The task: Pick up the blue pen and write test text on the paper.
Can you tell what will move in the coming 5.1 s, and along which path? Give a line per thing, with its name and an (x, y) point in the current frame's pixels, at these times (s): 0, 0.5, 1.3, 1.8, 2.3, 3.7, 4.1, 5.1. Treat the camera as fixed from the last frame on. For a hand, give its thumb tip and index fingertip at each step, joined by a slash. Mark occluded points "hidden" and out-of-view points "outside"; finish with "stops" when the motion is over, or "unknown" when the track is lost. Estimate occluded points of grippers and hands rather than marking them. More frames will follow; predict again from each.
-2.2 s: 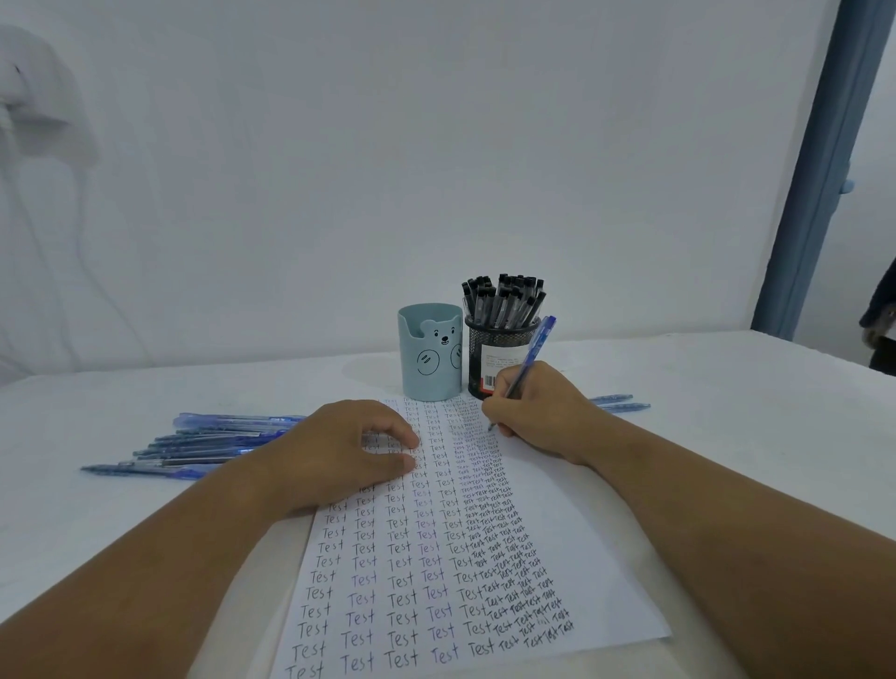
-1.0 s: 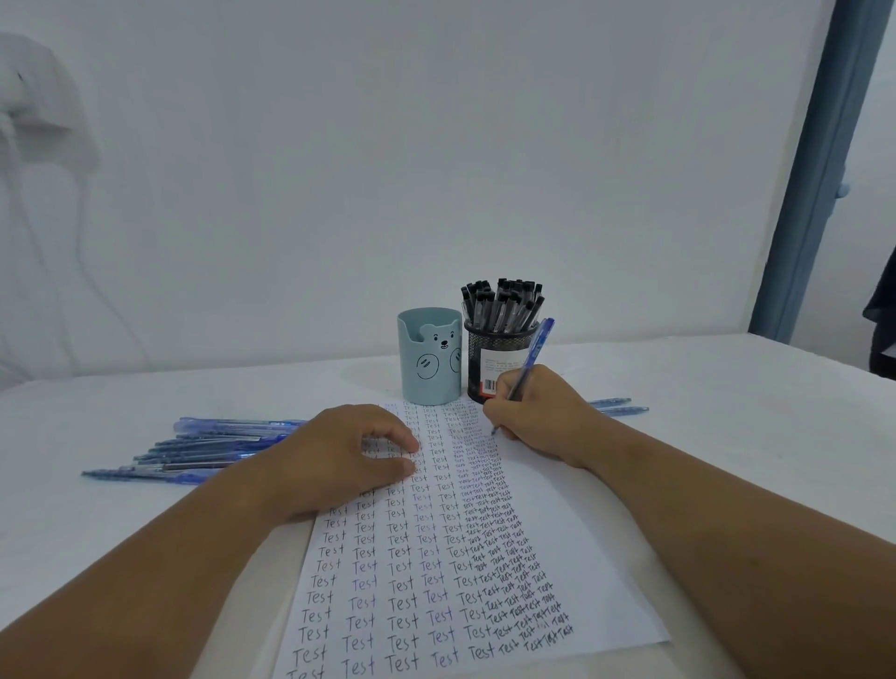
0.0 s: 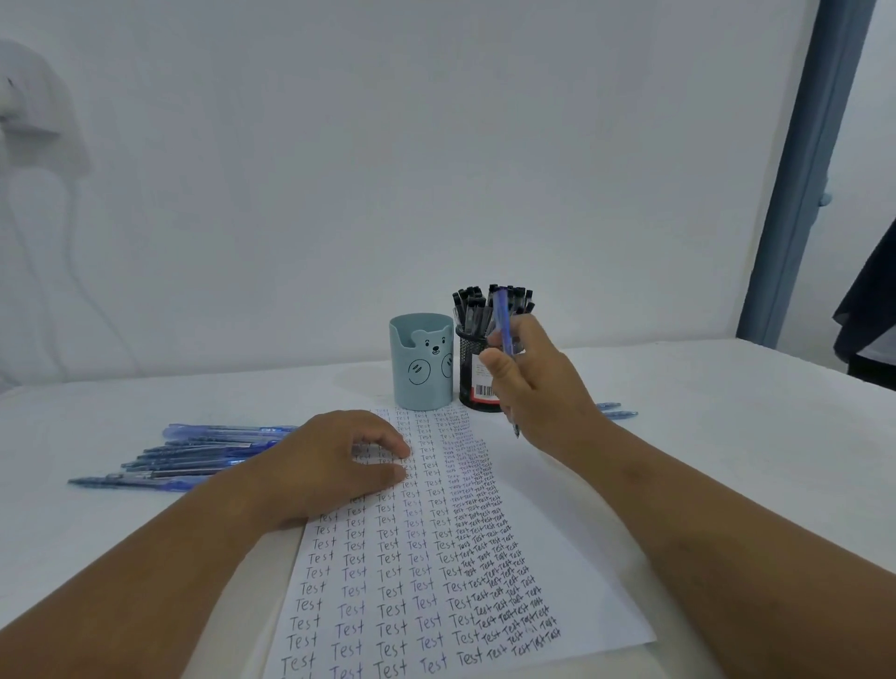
blue ballpoint pen: (508, 361) (487, 386) (571, 421) (595, 416) stops
blue ballpoint pen: (144, 483) (144, 483) (144, 483) (144, 483) (173, 480) (364, 368) (395, 375) (504, 378)
left hand: (405, 470)/(408, 456) (405, 470)/(407, 456) (405, 469)/(408, 455) (362, 437)/(366, 429) (214, 488)/(227, 475) (322, 337)/(320, 331) (356, 338)/(372, 337) (389, 466)/(388, 453)
right hand: (479, 346)/(490, 350) (466, 383)/(457, 385) (564, 415)/(534, 417) (412, 447)/(406, 433) (391, 469)/(386, 462) (453, 388)/(439, 385) (427, 411)/(433, 408) (479, 409)/(486, 428)

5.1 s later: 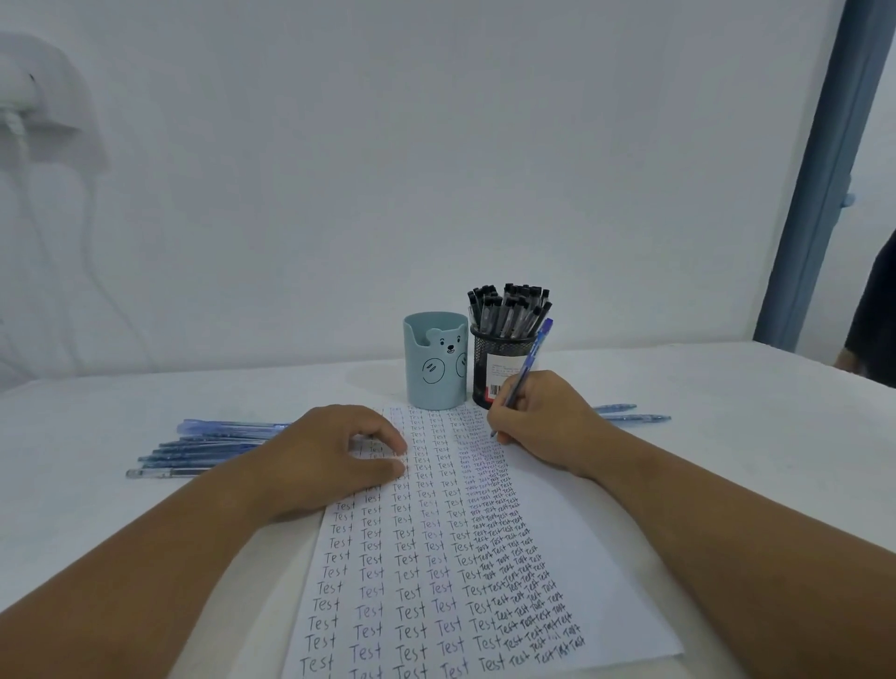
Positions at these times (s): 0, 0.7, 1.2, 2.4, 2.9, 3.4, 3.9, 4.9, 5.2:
blue ballpoint pen: (522, 378) (521, 377) (519, 376) (522, 376) (521, 376) (521, 374) (534, 356) (536, 381) (608, 400)
right hand: (495, 410)/(502, 429) (494, 410)/(504, 429) (493, 415)/(504, 428) (495, 413)/(509, 426) (494, 415)/(511, 425) (495, 415)/(514, 422) (505, 368)/(502, 407) (501, 377)/(489, 386) (573, 397)/(552, 396)

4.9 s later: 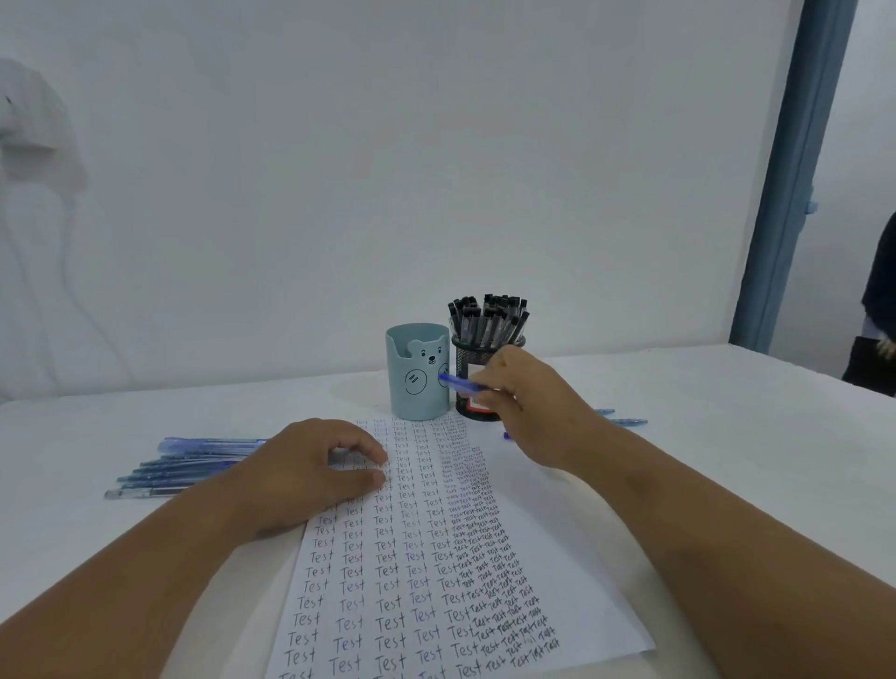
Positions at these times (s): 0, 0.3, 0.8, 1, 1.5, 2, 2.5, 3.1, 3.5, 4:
blue ballpoint pen: (501, 393) (576, 408) (563, 435) (563, 435) (563, 435) (563, 435) hidden hidden hidden hidden
clear pen with blue refill: (161, 493) (161, 493) (161, 493) (161, 493) (149, 513) (163, 474) (358, 378) (433, 409) (478, 391) (509, 395)
left hand: (386, 476)/(389, 458) (383, 475)/(386, 461) (381, 466)/(385, 457) (362, 425)/(368, 417) (244, 503)/(258, 487) (248, 427)/(271, 434) (333, 356)/(317, 337) (419, 421)/(427, 444) (437, 451)/(428, 426) (414, 492)/(390, 457)
right hand: (481, 387)/(470, 395) (553, 404)/(533, 403) (527, 416)/(514, 409) (453, 431)/(444, 422) (379, 494)/(370, 479) (381, 493)/(373, 476) (419, 414)/(415, 417) (416, 415)/(419, 424) (468, 383)/(470, 392) (475, 421)/(475, 422)

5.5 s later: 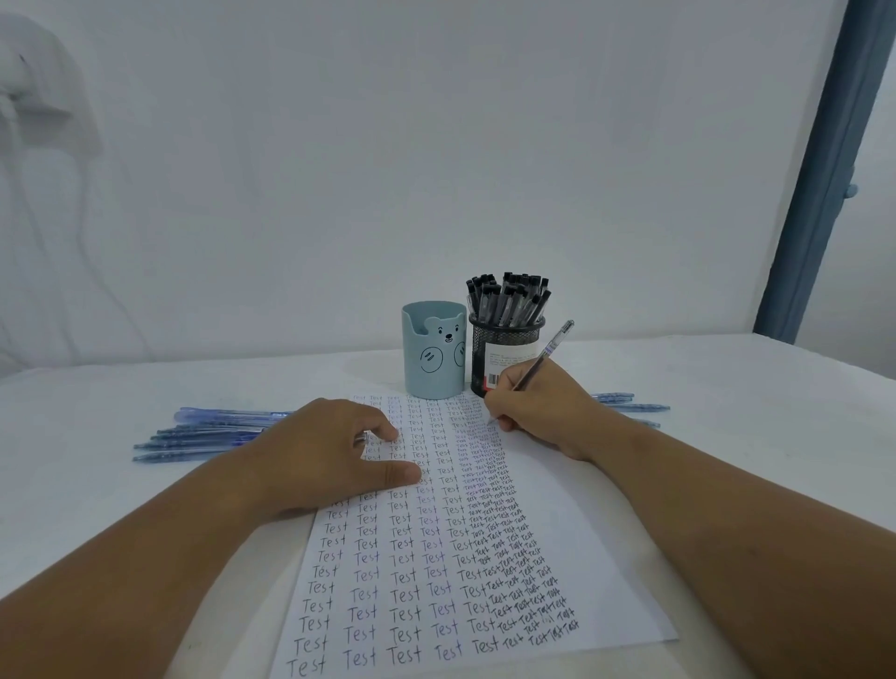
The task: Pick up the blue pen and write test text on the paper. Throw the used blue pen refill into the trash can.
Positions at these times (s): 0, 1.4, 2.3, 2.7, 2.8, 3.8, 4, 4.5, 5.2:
clear pen with blue refill: (532, 371) (535, 362) (479, 363) (466, 377) (467, 378) outside outside outside hidden
left hand: (425, 467)/(407, 431) (396, 408)/(411, 404) (424, 412)/(422, 400) (414, 411)/(415, 402) (415, 414)/(417, 405) outside outside outside outside
right hand: (490, 405)/(498, 414) (484, 393)/(485, 398) (439, 374)/(452, 362) (451, 384)/(452, 381) (450, 388)/(448, 386) outside outside outside outside

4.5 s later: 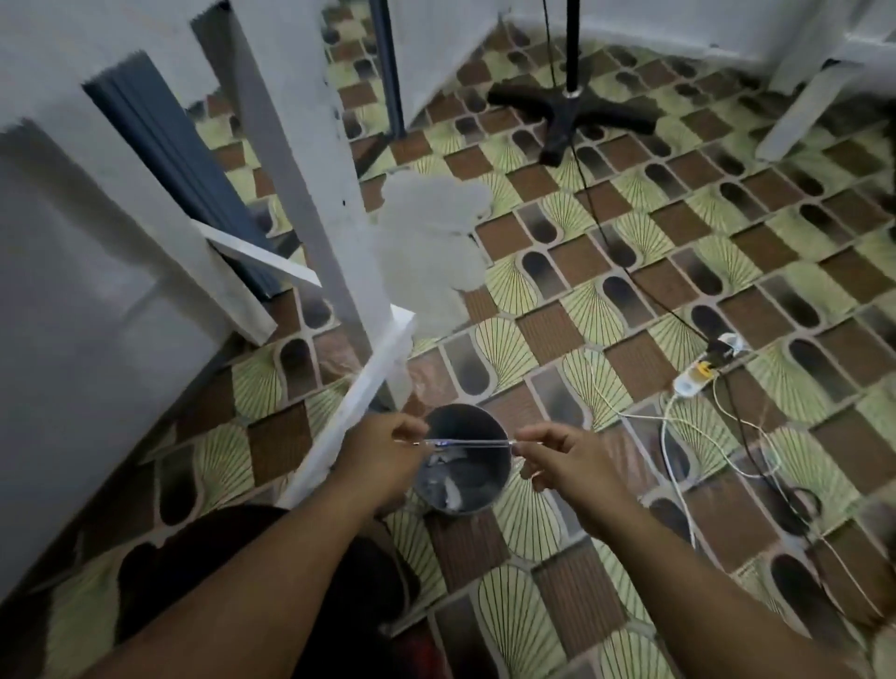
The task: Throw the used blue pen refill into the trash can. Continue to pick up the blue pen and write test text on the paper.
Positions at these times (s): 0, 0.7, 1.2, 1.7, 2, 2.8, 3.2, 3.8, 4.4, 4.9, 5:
left hand: (429, 442)/(429, 432) (418, 425)/(421, 414) (250, 320)/(263, 291) unknown
right hand: (520, 448)/(515, 443) (482, 462)/(474, 453) (295, 339)/(276, 345) unknown

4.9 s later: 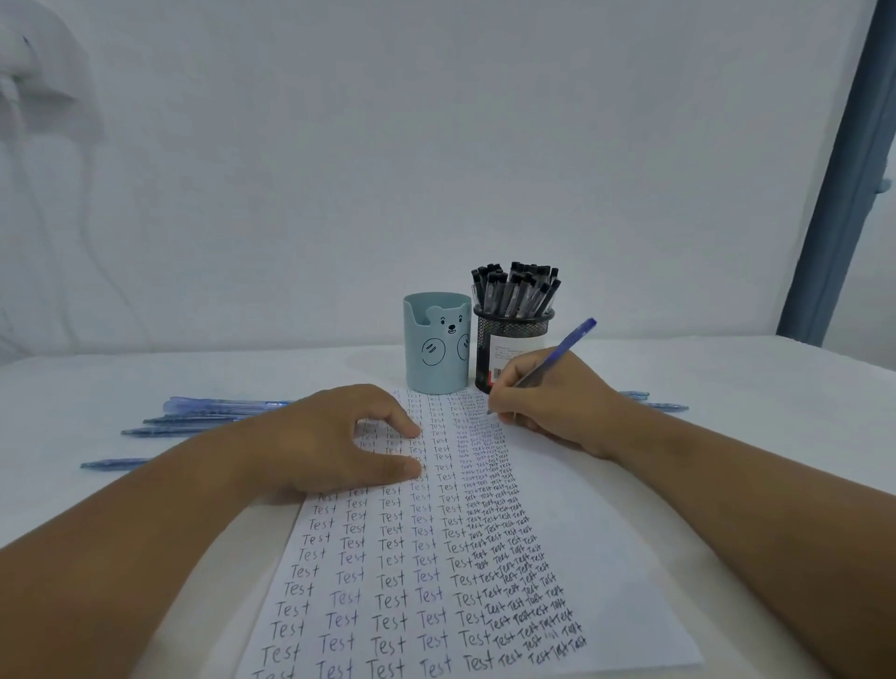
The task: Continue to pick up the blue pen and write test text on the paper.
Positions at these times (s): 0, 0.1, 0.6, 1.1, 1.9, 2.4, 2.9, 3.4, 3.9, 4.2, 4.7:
blue ballpoint pen: (542, 367) (545, 365) (540, 369) (538, 370) (541, 368) (541, 367) (542, 367) (545, 365) (503, 356) (513, 379) (571, 386)
right hand: (494, 404)/(497, 409) (495, 399)/(500, 405) (494, 406)/(501, 412) (494, 407)/(505, 417) (498, 405)/(509, 413) (499, 402)/(510, 411) (498, 403)/(512, 412) (496, 394)/(508, 407) (487, 354)/(481, 331) (491, 372)/(475, 373) (547, 378)/(531, 379)

